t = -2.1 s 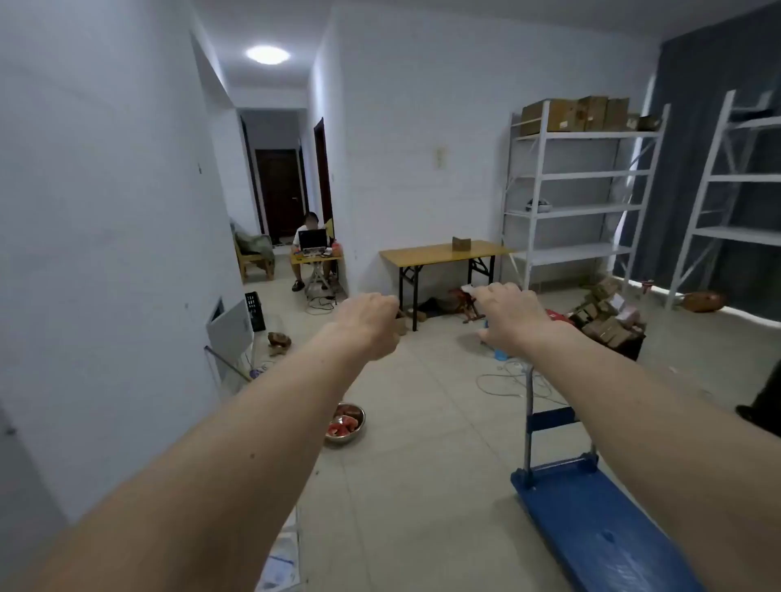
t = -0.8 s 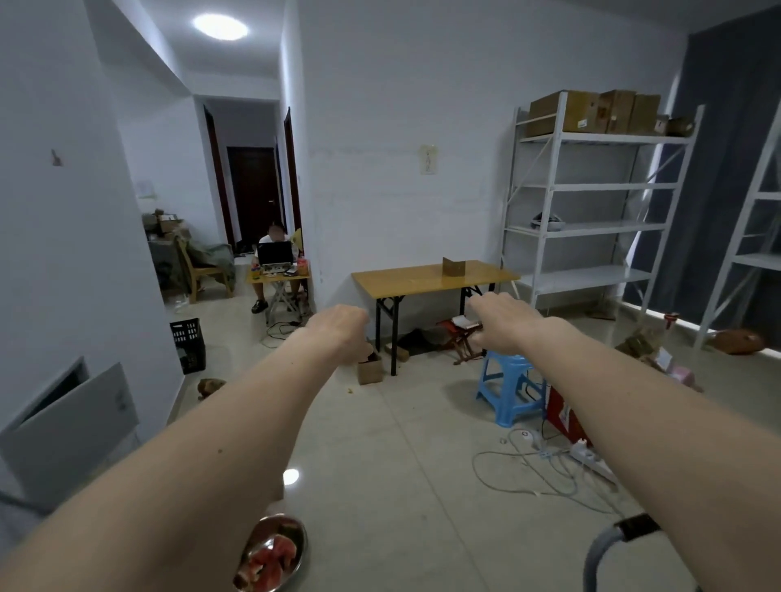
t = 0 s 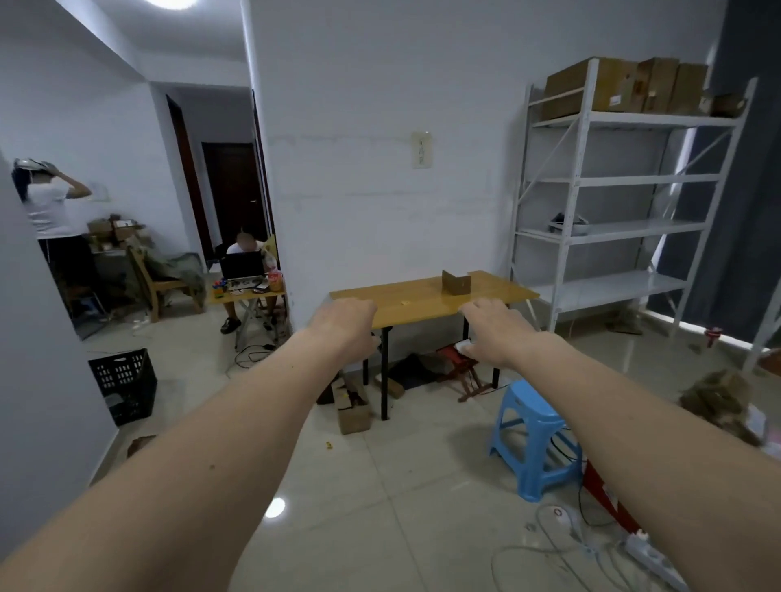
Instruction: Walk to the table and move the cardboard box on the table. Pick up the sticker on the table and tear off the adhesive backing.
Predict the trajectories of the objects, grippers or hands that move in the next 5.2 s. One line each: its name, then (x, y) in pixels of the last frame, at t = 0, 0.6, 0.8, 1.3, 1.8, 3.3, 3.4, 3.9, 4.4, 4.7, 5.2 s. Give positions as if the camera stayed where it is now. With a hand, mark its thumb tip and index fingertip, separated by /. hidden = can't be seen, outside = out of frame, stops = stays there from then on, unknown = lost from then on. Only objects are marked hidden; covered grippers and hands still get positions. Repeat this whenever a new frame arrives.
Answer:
left hand: (375, 334)/(370, 311) (375, 273)/(369, 264) (384, 262)/(379, 255) (410, 243)/(406, 240) (423, 240)/(420, 236) (429, 261)/(426, 259) (427, 268)/(423, 267) (426, 284)/(423, 281) (425, 293)/(421, 292) (419, 302)/(415, 300) (415, 306)/(410, 305)
right hand: (461, 345)/(464, 315) (429, 275)/(430, 257) (427, 263)/(428, 249) (440, 246)/(439, 236) (444, 241)/(441, 232) (438, 260)/(432, 258) (435, 266)/(430, 264) (436, 281)/(431, 278) (435, 295)/(429, 292) (423, 302)/(415, 298) (413, 303)/(406, 302)

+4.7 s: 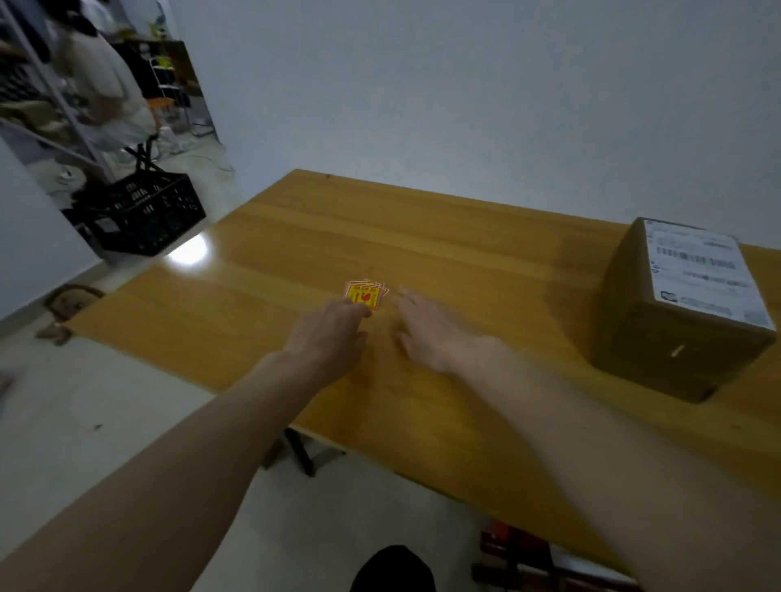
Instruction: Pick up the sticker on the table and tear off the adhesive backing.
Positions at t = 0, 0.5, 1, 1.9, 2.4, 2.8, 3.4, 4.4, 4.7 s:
yellow and red fragile sticker: (364, 295) (354, 300) (382, 333) (430, 485) (498, 585) (551, 584) (556, 578) (559, 590) outside
left hand: (365, 332)/(370, 310) (337, 338)/(340, 316) (351, 346)/(351, 330) (395, 448)/(417, 416) (502, 570)/(517, 545) (519, 530)/(533, 531) (520, 526)/(526, 506) (564, 546)/(579, 538) (569, 547)/(578, 538)
right hand: (397, 333)/(393, 295) (376, 313)/(364, 291) (408, 348)/(387, 318) (445, 543)/(440, 491) (492, 548)/(520, 573) (563, 525)/(569, 551) (556, 518)/(553, 489) (546, 540)/(544, 519) (554, 533)/(540, 508)

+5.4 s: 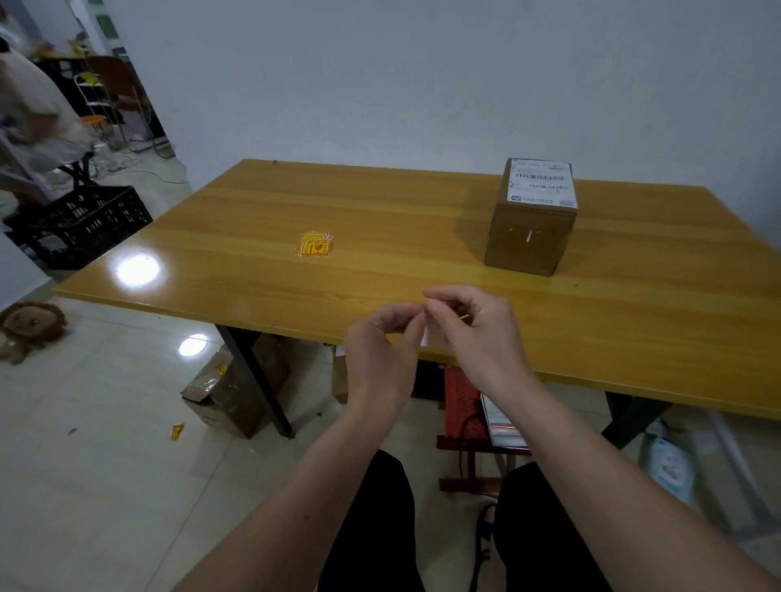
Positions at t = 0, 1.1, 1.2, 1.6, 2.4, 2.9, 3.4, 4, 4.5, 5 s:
yellow and red fragile sticker: (426, 332) (425, 330) (426, 328) (430, 327) (437, 302) (436, 316) (441, 312) stops
left hand: (426, 309)/(431, 306) (424, 316)/(428, 309) (425, 316)/(429, 311) (428, 318)/(433, 318) (439, 301)/(447, 301) (432, 314)/(442, 298) (446, 311)/(447, 306) (436, 306)/(443, 299) stops
right hand: (431, 299)/(419, 291) (427, 309)/(418, 300) (426, 311)/(418, 301) (429, 303)/(420, 299) (430, 316)/(443, 308) (434, 296)/(445, 295) (440, 299)/(445, 307) (442, 304)/(434, 311) stops

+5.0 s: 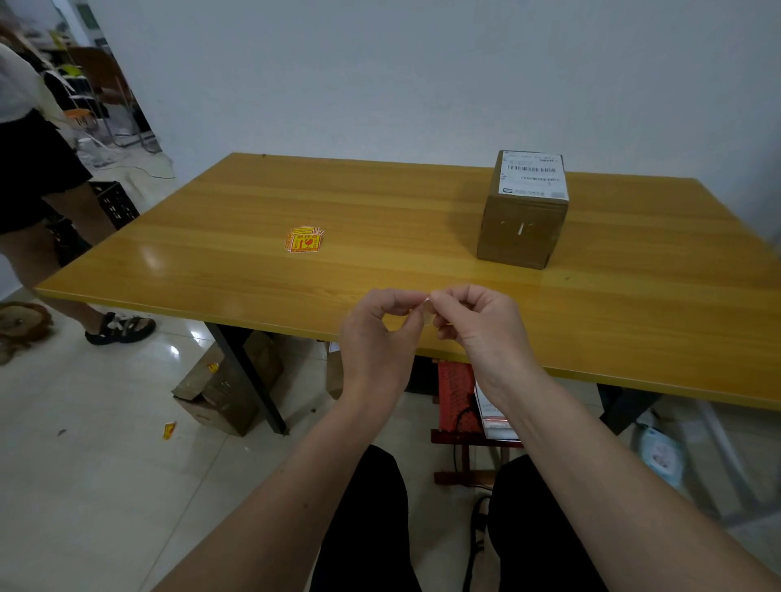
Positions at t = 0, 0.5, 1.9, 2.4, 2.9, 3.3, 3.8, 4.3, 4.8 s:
yellow and red fragile sticker: (430, 302) (439, 295) (419, 288) (425, 297) (416, 297) (403, 296) (375, 287) (395, 286) (415, 286)
white sticker backing paper: hidden hidden hidden (436, 296) (433, 298) (433, 297) (448, 286) (441, 317) (443, 320)
left hand: (428, 302)/(428, 296) (431, 300)/(437, 302) (424, 290)/(438, 294) (407, 289)/(419, 291) (394, 289)/(400, 292) (379, 290)/(380, 293) (349, 281)/(349, 285) (365, 272)/(371, 278) (387, 269)/(396, 274)
right hand: (430, 297)/(428, 305) (434, 304)/(434, 317) (428, 300)/(429, 305) (436, 298)/(434, 305) (441, 299)/(440, 305) (448, 294)/(447, 302) (454, 278)/(453, 287) (433, 289)/(436, 289) (429, 282)/(435, 289)

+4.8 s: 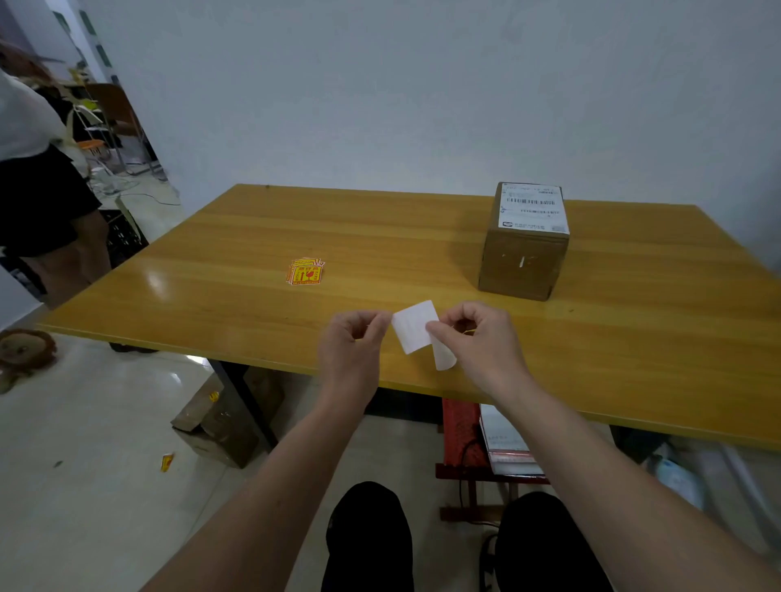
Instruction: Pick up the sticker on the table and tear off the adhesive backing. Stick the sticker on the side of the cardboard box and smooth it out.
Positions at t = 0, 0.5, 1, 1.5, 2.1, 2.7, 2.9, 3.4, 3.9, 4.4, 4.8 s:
yellow and red fragile sticker: (415, 326) (445, 312) (458, 320) (443, 302) (486, 304) (526, 291) (526, 279) (527, 260) stops
left hand: (387, 309)/(396, 314) (422, 306)/(430, 317) (452, 327)/(465, 330) (451, 321)/(443, 321) (472, 290)/(460, 264) (517, 285)/(514, 283) (512, 268)/(511, 263) (495, 250)/(513, 217) (516, 251)/(514, 218) (519, 246)/(515, 221) (522, 245)/(516, 223)
right hand: (429, 322)/(436, 329) (458, 313)/(470, 327) (458, 333)/(483, 343) (452, 322)/(453, 330) (499, 304)/(505, 311) (534, 290)/(543, 287) (535, 275)/(541, 280) (537, 259)/(543, 258) (536, 254)/(540, 255) stops

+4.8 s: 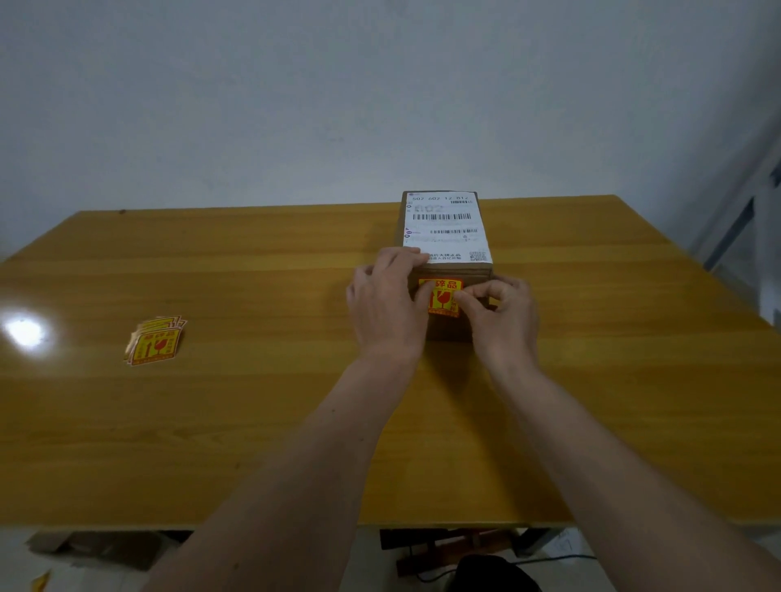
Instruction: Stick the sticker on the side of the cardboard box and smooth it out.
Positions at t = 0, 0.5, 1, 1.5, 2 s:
left hand: (434, 282)/(424, 252) (433, 282)/(424, 253) (421, 298)/(421, 253) (429, 308)/(424, 251) (399, 308)/(426, 245)
right hand: (454, 288)/(456, 294) (463, 286)/(499, 258) (459, 282)/(461, 245) (444, 308)/(462, 253) (501, 304)/(470, 236)

